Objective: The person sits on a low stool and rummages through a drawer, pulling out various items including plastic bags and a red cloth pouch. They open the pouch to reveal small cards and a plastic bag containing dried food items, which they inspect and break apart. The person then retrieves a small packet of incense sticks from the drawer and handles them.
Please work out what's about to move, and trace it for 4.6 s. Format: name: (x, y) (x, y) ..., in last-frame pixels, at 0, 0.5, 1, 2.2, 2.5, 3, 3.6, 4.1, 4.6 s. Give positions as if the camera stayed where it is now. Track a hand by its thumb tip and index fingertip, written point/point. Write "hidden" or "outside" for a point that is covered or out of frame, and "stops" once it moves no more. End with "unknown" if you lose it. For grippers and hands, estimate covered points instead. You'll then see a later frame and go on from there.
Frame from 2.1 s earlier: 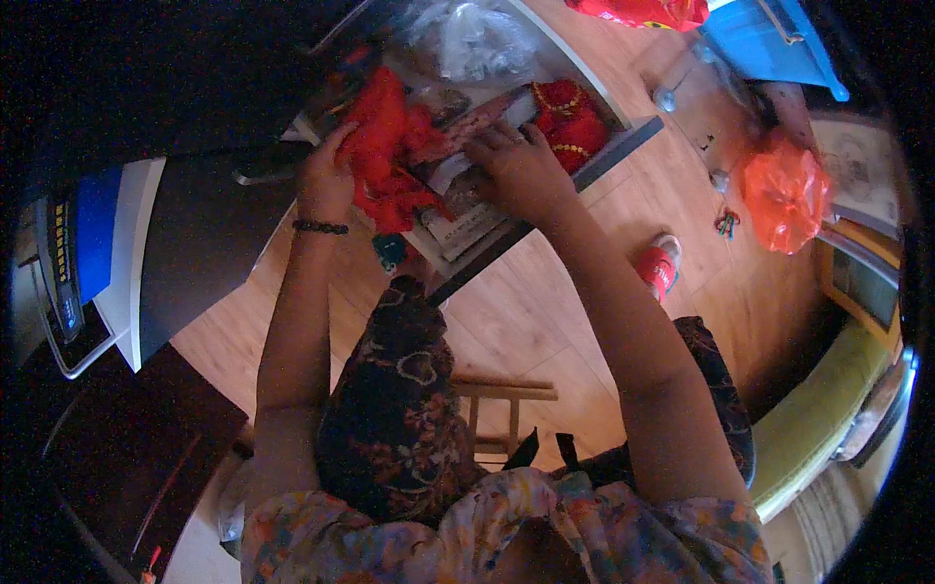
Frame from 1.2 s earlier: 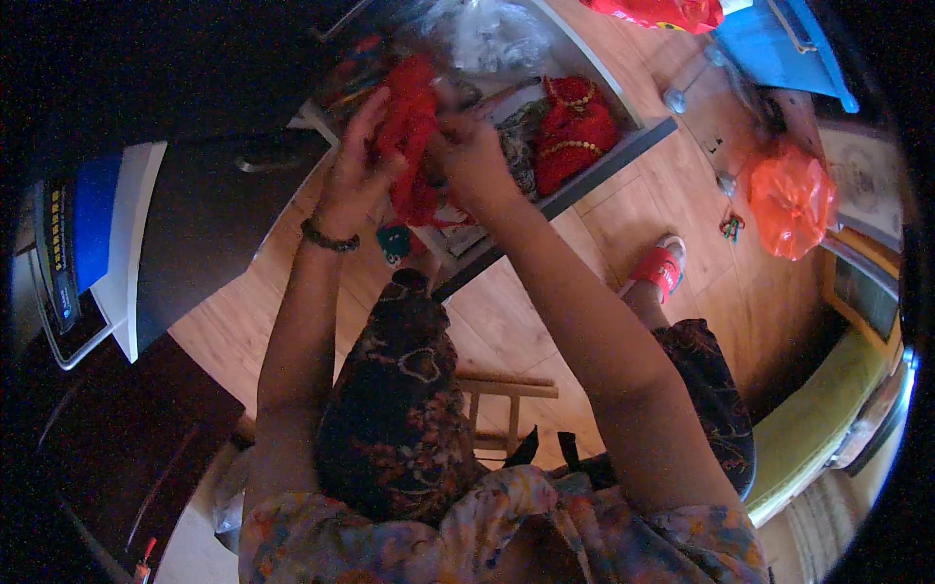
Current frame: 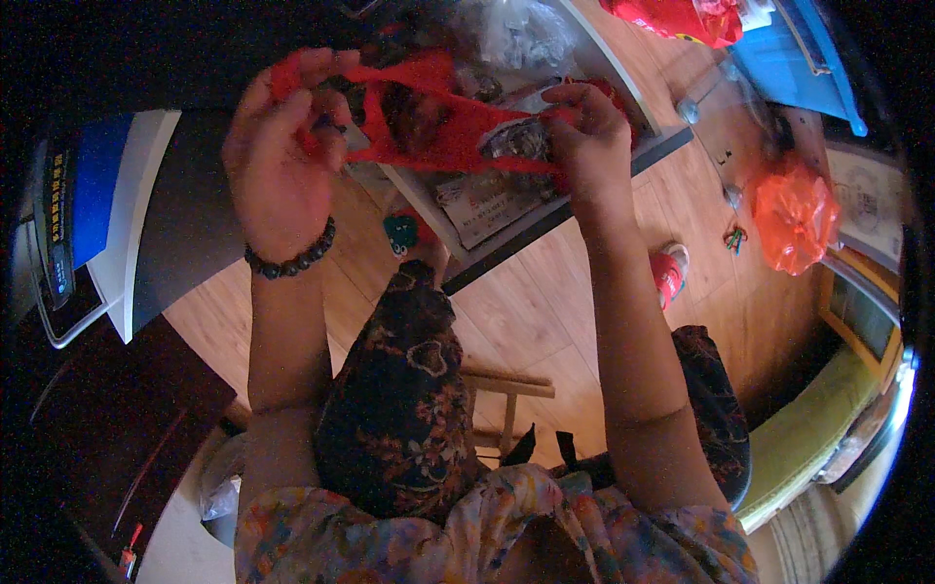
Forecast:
red cloth bag: (424, 120) (404, 113) (684, 556) outside outside outside outside outside outside
left hand: (289, 84)/(314, 55) (279, 89)/(304, 32) unknown
right hand: (548, 121)/(546, 98) (444, 129)/(453, 91) (765, 383)/(798, 338) (670, 576)/(697, 576) outside (577, 582)/(573, 583) (579, 575)/(584, 577) outside outside/(626, 583)

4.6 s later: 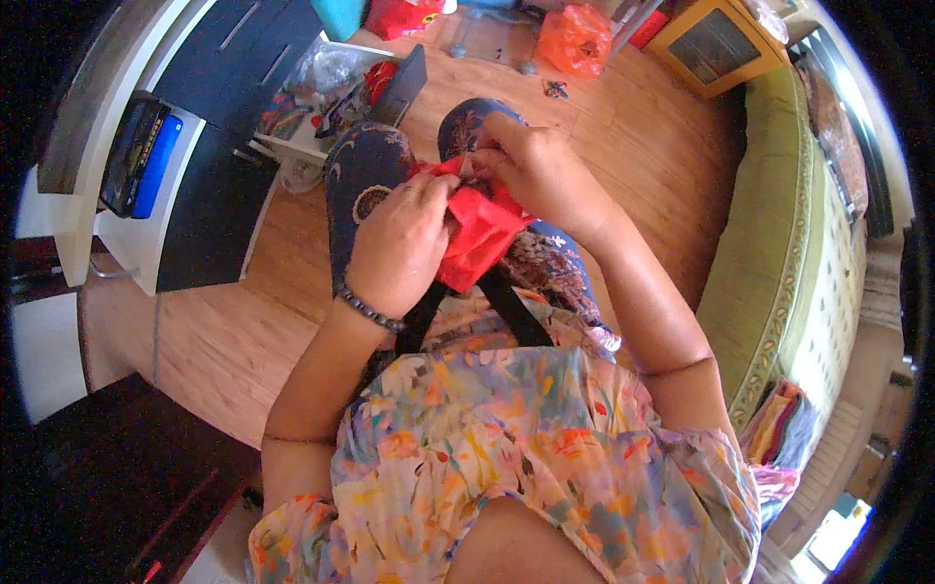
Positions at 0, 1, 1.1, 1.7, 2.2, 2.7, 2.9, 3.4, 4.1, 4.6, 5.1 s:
red cloth bag: (470, 226) (483, 232) (483, 234) (488, 223) (482, 215) (481, 226) (482, 228) (499, 245) stops
white card packets with colorful trinkets: hidden hidden hidden (497, 176) (520, 151) (513, 185) (519, 187) (504, 172) (481, 90) (480, 84) (473, 72)
left hand: (448, 217)/(454, 173) (481, 319)/(484, 290) (477, 317)/(478, 287) (498, 290)/(480, 251) (478, 296)/(472, 275) (477, 318)/(482, 280) (477, 322)/(474, 288) (521, 177)/(514, 109) (466, 94)/(480, 78) (455, 113)/(476, 79) (481, 118)/(484, 72)
right hand: (485, 155)/(494, 146) (520, 175)/(531, 165) (521, 179)/(532, 169) (516, 169)/(516, 165) (531, 138)/(532, 140) (538, 177)/(533, 165) (547, 181)/(539, 166) (551, 111)/(539, 84) (529, 103)/(519, 82) (550, 86)/(534, 66) (540, 69)/(535, 73)

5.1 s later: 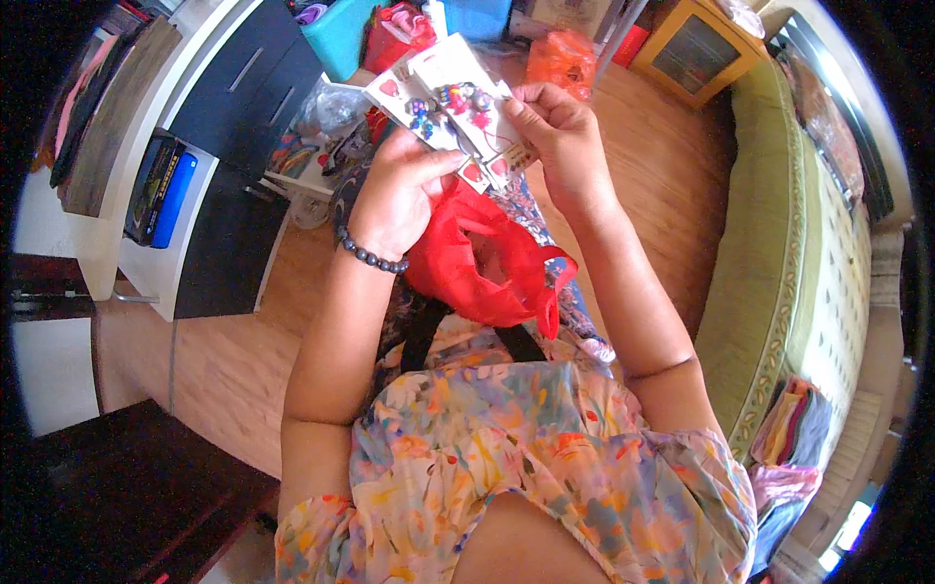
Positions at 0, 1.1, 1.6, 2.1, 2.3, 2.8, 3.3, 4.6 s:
red cloth bag: (485, 260) (453, 248) (449, 248) (452, 247) (452, 244) (449, 247) (468, 270) (483, 271)
white card packets with colorful trinkets: (450, 109) (406, 313) (414, 334) (420, 327) (424, 323) (414, 320) (417, 317) (425, 220)
clear plastic bag of shells: hidden hidden hidden hidden hidden (471, 273) (493, 248) (492, 216)
left hand: (459, 150)/(461, 108) (401, 304)/(424, 284) (402, 326)/(430, 310) (419, 315)/(436, 303) (422, 311)/(438, 299) (404, 317)/(427, 297) (421, 309)/(436, 294) (454, 204)/(458, 193)
right hand: (508, 101)/(504, 105) (508, 255)/(497, 239) (470, 284)/(460, 278) (467, 278)/(466, 259) (465, 288)/(462, 265) (471, 301)/(461, 278) (534, 247)/(524, 221) (547, 174)/(521, 181)

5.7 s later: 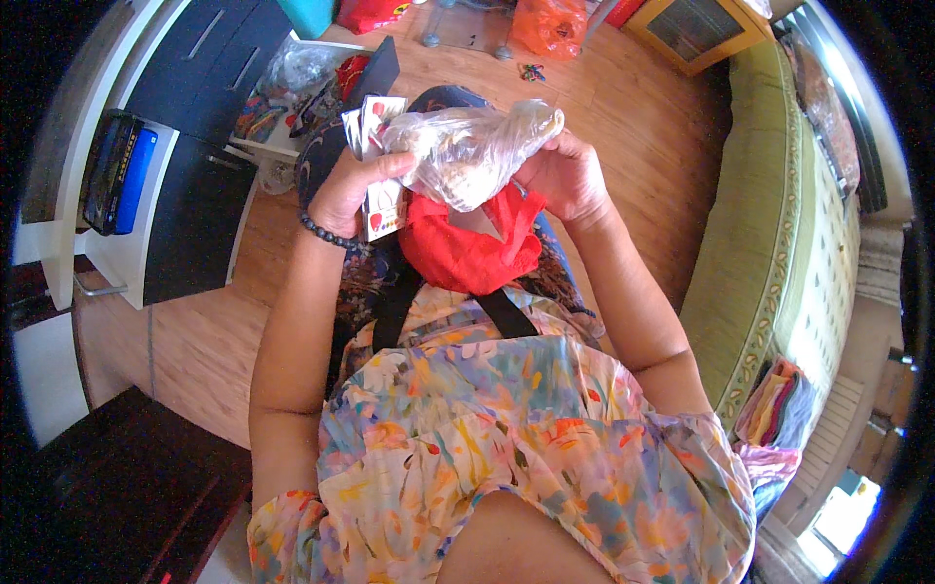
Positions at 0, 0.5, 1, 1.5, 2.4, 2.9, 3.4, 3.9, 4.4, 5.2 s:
white card packets with colorful trinkets: (380, 164) (376, 154) (373, 203) (373, 182) (312, 176) (491, 234) (379, 184) (65, 180) hidden hidden
clear plastic bag of shells: (465, 153) (458, 152) (454, 178) (439, 166) (427, 140) (433, 145) (454, 148) (432, 152) (432, 154) (451, 180)
left hand: (405, 157)/(410, 126) (399, 133)/(414, 108) (395, 161)/(415, 166) (401, 185)/(389, 176) (318, 141)/(340, 116) (491, 251)/(504, 221) (398, 190)/(377, 145) (76, 177)/(53, 177) unknown
right hand: (548, 136)/(510, 107) (524, 115)/(494, 103) (512, 147)/(495, 159) (479, 181)/(471, 142) (443, 107)/(440, 112) (466, 109)/(461, 109) (472, 128)/(464, 118) (459, 131)/(451, 126) (460, 138)/(448, 125) (448, 168)/(449, 137)

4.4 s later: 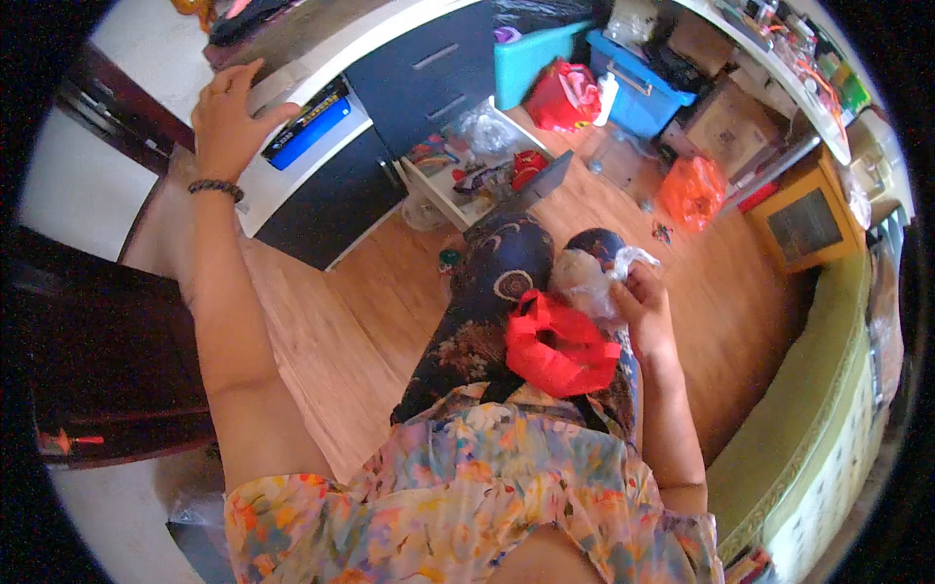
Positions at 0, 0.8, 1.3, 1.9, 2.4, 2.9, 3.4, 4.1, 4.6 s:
clear plastic bag of shells: (589, 283) (598, 312) (598, 333) (597, 308) (592, 310) (611, 277) (601, 298) (581, 319) (581, 293)
left hand: (292, 102)/(258, 59) (591, 289)/(596, 279) (597, 310)/(599, 299) (587, 304)/(589, 296) (582, 297)/(587, 287) (584, 238)/(581, 233) (520, 243)/(520, 220) (515, 316)/(527, 292) (522, 257)/(534, 260)
right hand: (615, 282)/(609, 268) (601, 302)/(612, 281) (615, 308)/(618, 302) (602, 312)/(608, 298) (619, 300)/(621, 299) (675, 265)/(683, 263) (707, 303)/(714, 284) (632, 339)/(647, 317) (626, 312)/(640, 302)

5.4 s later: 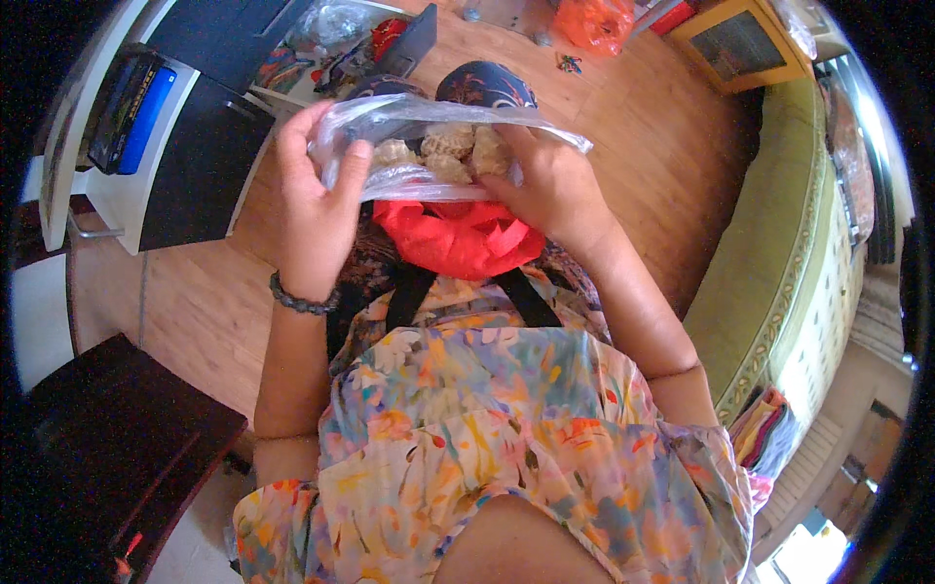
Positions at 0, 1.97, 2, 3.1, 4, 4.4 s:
clear plastic bag of shells: (431, 150) (442, 132) stops
cream conch shell: (491, 152) (528, 119) (528, 119) (528, 117) (497, 110) (501, 106)
cream conch shell: hidden (440, 123) (438, 122) (427, 116) (426, 116) (474, 101)
left hand: (358, 139)/(336, 111) (452, 143)/(442, 99) (448, 141)/(438, 98) (387, 87)/(436, 75) (383, 82)/(437, 77) (440, 80)/(471, 65)
right hand: (492, 174)/(507, 141) (578, 104)/(506, 80) (576, 103)/(505, 80) (572, 95)/(517, 77) (494, 125)/(484, 69) (526, 71)/(482, 59)

